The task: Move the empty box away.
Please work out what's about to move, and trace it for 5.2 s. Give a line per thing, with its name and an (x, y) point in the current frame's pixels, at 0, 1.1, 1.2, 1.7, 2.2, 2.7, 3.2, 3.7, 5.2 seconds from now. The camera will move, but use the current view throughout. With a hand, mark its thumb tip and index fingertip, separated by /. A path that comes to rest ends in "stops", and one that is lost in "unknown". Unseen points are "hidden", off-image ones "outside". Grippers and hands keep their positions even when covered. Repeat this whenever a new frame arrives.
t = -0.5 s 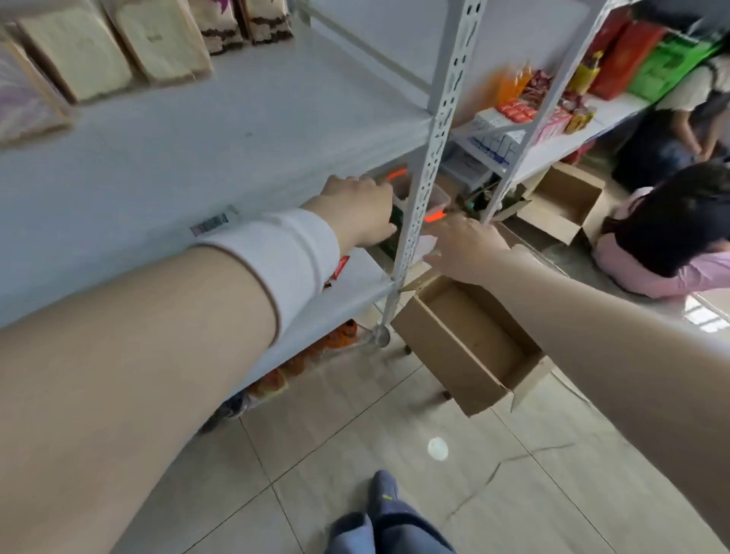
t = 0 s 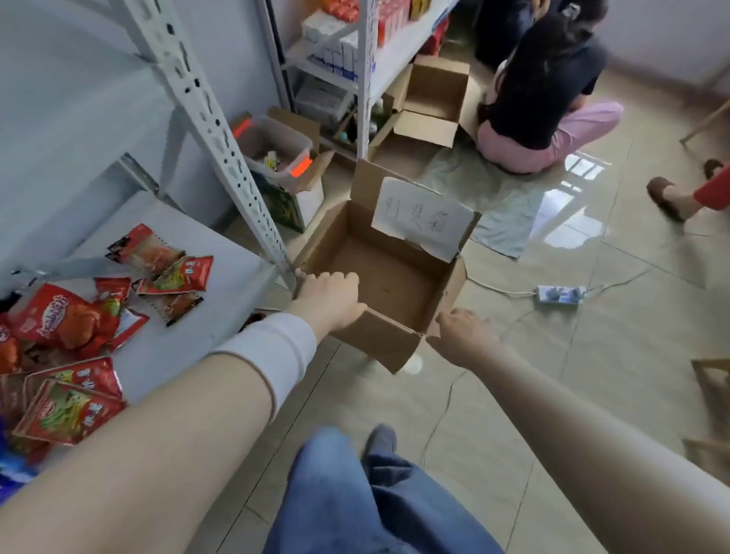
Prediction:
open cardboard box with paper label: (388, 272) (384, 285) (385, 285) (388, 278) (375, 322) (222, 508) outside outside outside
left hand: (365, 300)/(352, 281) (326, 233)/(319, 237) (324, 234)/(317, 237) (309, 226)/(303, 231) (249, 331)/(243, 332) outside outside unknown
right hand: (425, 331)/(439, 321) (448, 290)/(446, 299) (449, 291)/(446, 299) (472, 289)/(471, 298) (486, 293)/(481, 298) (285, 405)/(298, 400) outside outside outside

